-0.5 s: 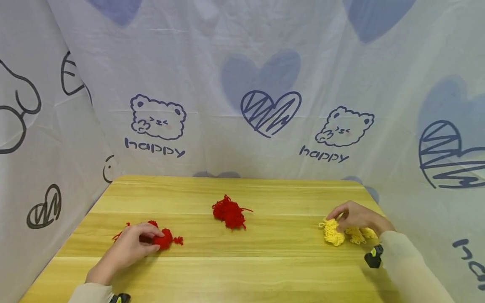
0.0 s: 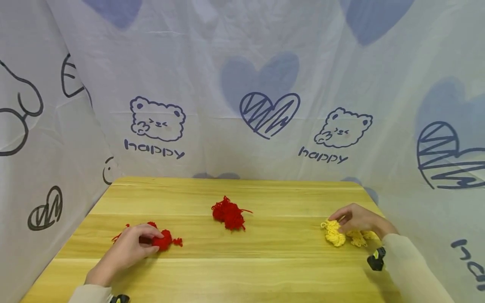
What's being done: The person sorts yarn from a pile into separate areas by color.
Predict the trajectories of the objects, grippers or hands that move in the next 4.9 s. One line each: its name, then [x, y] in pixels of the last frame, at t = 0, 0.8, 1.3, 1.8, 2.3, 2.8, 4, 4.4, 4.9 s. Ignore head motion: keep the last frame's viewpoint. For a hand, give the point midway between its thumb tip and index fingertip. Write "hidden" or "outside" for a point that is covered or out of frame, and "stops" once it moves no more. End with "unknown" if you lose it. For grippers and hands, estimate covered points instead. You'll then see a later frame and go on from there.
red yarn bundle: [229, 215] [229, 215] [229, 215] [229, 215] [230, 215] [229, 219] [205, 231] [194, 237] [184, 240]
left hand: [165, 239] [181, 225] [206, 215] [220, 204] [224, 205] [220, 206] [199, 213] [192, 219] [185, 220]

